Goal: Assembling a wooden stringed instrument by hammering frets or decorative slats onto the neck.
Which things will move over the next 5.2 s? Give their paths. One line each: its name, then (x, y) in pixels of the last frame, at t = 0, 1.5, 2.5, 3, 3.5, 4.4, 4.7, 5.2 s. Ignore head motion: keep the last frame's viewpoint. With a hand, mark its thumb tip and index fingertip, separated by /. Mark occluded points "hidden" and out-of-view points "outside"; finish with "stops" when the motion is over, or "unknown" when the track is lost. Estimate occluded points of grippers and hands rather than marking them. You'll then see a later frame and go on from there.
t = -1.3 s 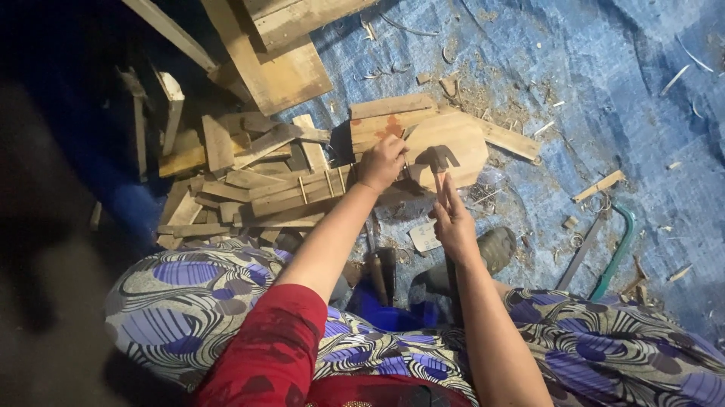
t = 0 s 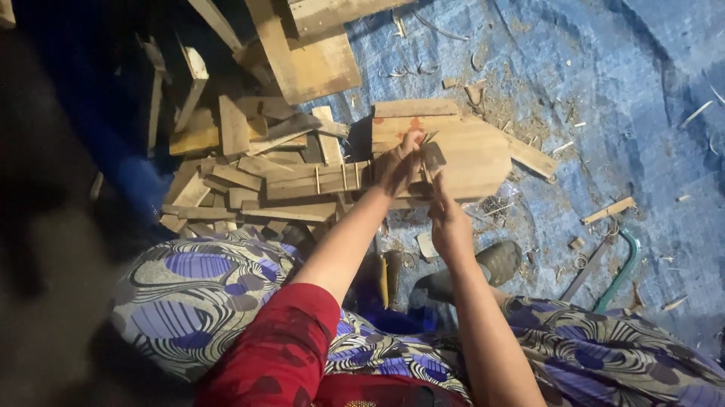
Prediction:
claw hammer: (436, 179) (440, 177) (452, 174) (441, 171) (448, 160) (438, 162) (441, 164) (449, 170)
left hand: (423, 153)/(423, 138) (421, 180)/(422, 152) (415, 178)/(417, 158) (418, 179)/(419, 155) (415, 182)/(418, 157) (420, 177)/(414, 159) (420, 175)/(411, 163) (414, 178)/(420, 153)
right hand: (433, 209)/(436, 176) (434, 206)/(444, 172) (448, 198)/(461, 169) (438, 208)/(448, 169) (446, 193)/(460, 156) (435, 187)/(445, 153) (439, 188)/(451, 157) (446, 196)/(458, 167)

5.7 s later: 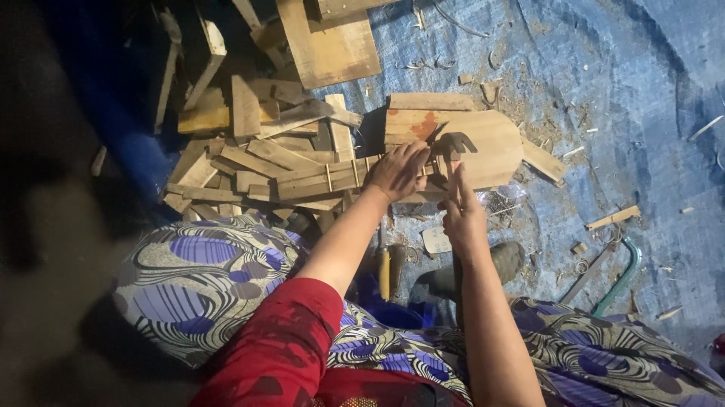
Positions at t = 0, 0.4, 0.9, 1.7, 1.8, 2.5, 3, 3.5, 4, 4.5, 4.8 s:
claw hammer: (455, 168) (457, 169) (453, 170) (448, 168) (441, 175) (464, 160) (465, 164) (463, 166) (463, 172) (481, 172) (492, 172)
left hand: (423, 175)/(429, 151) (425, 176)/(427, 152) (427, 150)/(429, 146) (431, 151)/(426, 151) (431, 151)/(426, 151) (431, 151)/(428, 150) (432, 150)/(428, 148) (429, 150)/(427, 151) (420, 150)/(421, 149) (419, 139)/(425, 134) (420, 131)/(432, 118)
right hand: (449, 198)/(463, 166) (451, 197)/(463, 167) (449, 196)/(461, 167) (439, 198)/(449, 164) (438, 201)/(448, 167) (451, 196)/(464, 162) (452, 196)/(458, 164) (456, 199)/(471, 163) (458, 199)/(472, 169) (472, 200)/(491, 169) (482, 199)/(504, 169)

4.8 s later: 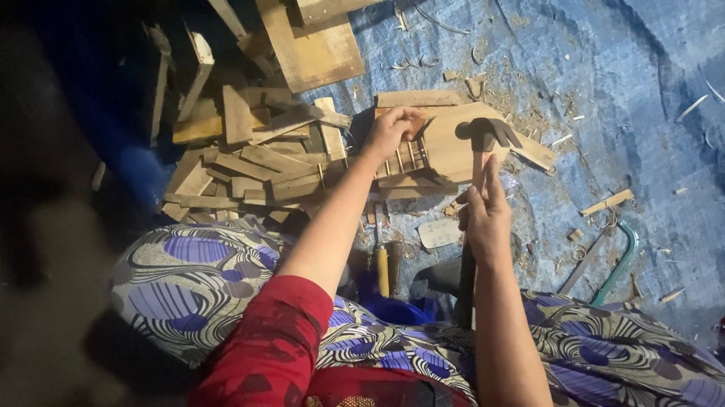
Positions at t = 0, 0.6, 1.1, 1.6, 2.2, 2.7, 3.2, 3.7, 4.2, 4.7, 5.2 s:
claw hammer: (481, 162) (477, 168) (478, 178) (482, 178) (448, 182) (440, 186) (443, 182) (467, 181) (474, 183) (477, 181) (523, 201)
left hand: (411, 128)/(421, 114) (403, 147)/(409, 143) (410, 162)/(412, 162) (413, 161)/(417, 163) (420, 158)/(420, 161) (422, 160)/(423, 148) (421, 170)/(422, 159) (404, 132)/(399, 129) (400, 194)/(399, 200) (399, 173)/(397, 173) (353, 167)/(358, 138)
right hand: (474, 189)/(493, 158) (469, 189)/(492, 160) (469, 197)/(493, 169) (469, 197)/(494, 170) (440, 204)/(456, 174) (434, 213)/(446, 179) (436, 212)/(449, 176) (463, 204)/(479, 176) (465, 202)/(485, 177) (468, 200)/(490, 175) (512, 211)/(538, 198)

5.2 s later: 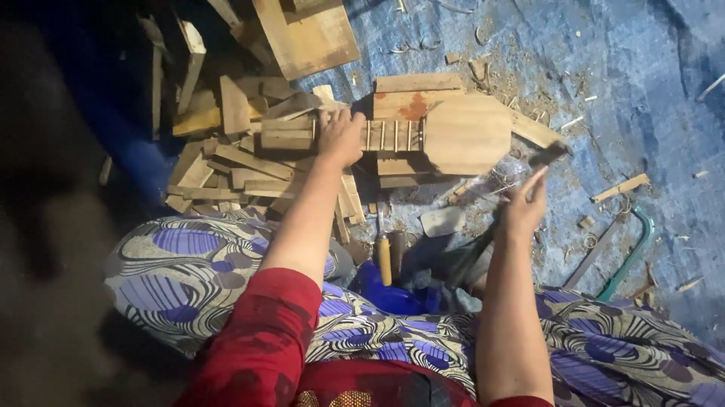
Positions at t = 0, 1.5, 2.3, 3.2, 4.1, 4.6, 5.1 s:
claw hammer: (530, 177) (505, 190) stops
wooden guitar-shaped instrument: (421, 136) (416, 102) (415, 100) (406, 98) (415, 113) stops
left hand: (355, 149)/(359, 118) (371, 143)/(355, 123) (373, 151)/(354, 126) (368, 150)/(350, 129) (378, 148)/(369, 112) (403, 137)/(408, 123) (402, 123)/(409, 120)
right hand: (519, 188)/(547, 174) (420, 146)/(430, 144) (427, 128)/(426, 132) (427, 135)/(432, 138) (414, 135)/(423, 124) (417, 130)/(426, 125) (413, 128)/(422, 127)

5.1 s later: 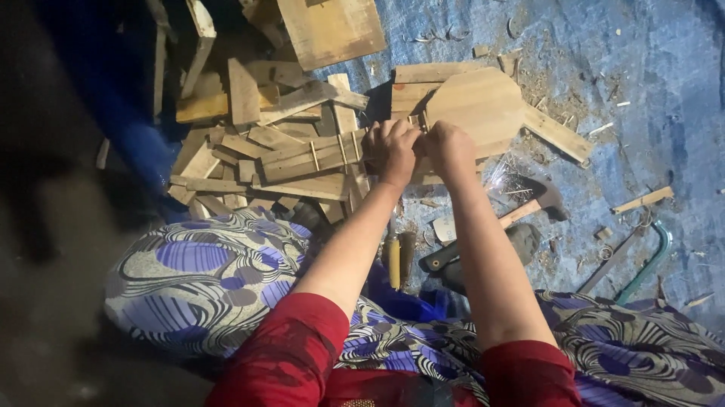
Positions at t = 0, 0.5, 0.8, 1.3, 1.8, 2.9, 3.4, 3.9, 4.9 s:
claw hammer: (518, 213) (518, 213) (507, 221) (543, 189) (447, 167) (450, 168) (441, 165) stops
right hand: (424, 141)/(433, 140) (529, 191)/(552, 196) (509, 205)/(537, 206) (537, 175)/(564, 172) (446, 182)/(462, 154) (452, 182)/(473, 148) (444, 183)/(460, 150) (440, 182)/(459, 150) (438, 181)/(454, 147)

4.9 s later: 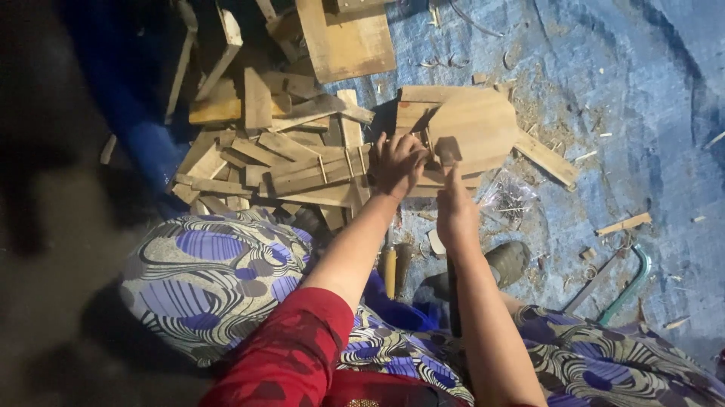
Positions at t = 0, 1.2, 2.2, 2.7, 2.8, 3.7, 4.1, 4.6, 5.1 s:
claw hammer: (450, 174) (530, 250) (529, 246) (524, 242) stops
short pale wooden plank: (308, 112) (308, 112) (348, 107) (452, 159) (456, 181) (460, 209) (440, 197) (434, 183) (426, 183)
left hand: (424, 156)/(420, 156) (396, 141)/(376, 117) (358, 115)/(353, 89) (471, 150)/(452, 128) (478, 172)/(457, 152) (373, 166)/(369, 144) (371, 168)/(371, 139) (366, 166)/(370, 138) (366, 158)/(369, 140)
right hand: (442, 193)/(460, 161) (537, 239)/(560, 236) (508, 240)/(544, 233) (465, 210)/(480, 191) (437, 214)/(443, 193) (443, 225)/(440, 214) (427, 206)/(432, 200) (427, 189)/(431, 189) (420, 184)/(423, 184)

